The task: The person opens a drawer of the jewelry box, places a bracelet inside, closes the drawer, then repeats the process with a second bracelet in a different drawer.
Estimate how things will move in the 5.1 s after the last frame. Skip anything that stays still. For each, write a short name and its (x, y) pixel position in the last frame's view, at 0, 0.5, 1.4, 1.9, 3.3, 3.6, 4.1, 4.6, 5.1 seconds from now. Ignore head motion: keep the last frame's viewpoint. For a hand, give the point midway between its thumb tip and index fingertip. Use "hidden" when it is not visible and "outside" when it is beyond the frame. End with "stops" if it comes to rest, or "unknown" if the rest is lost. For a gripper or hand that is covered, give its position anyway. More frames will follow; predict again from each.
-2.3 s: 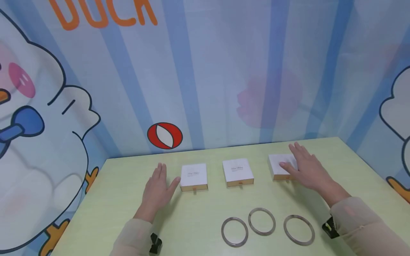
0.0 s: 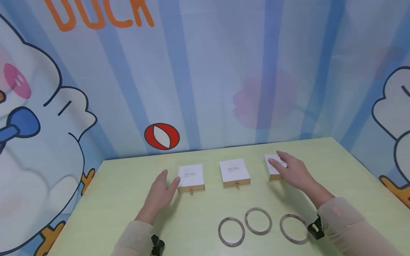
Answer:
right hand: (268, 153) (264, 153) (259, 155) (255, 156) (242, 159) (240, 160) (236, 162) (234, 163) (230, 164)

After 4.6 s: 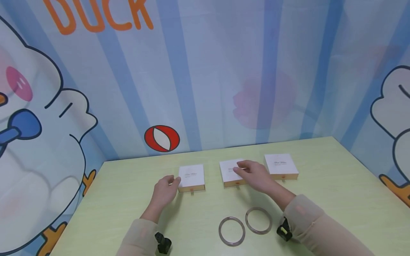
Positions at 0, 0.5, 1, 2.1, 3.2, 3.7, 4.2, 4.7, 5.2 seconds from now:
right hand: (233, 163) (230, 164) (225, 166) (216, 169) (211, 172) (209, 173) (209, 174) (207, 175) (204, 177)

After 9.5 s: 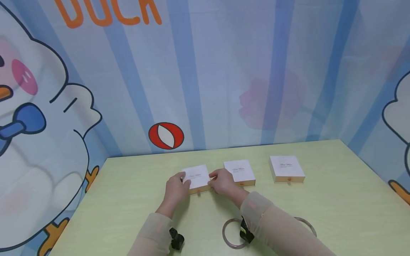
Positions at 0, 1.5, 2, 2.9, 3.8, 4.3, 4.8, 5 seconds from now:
right hand: (208, 176) (207, 176) (207, 177) (206, 178) (205, 182) (203, 184) (202, 189) (201, 189)

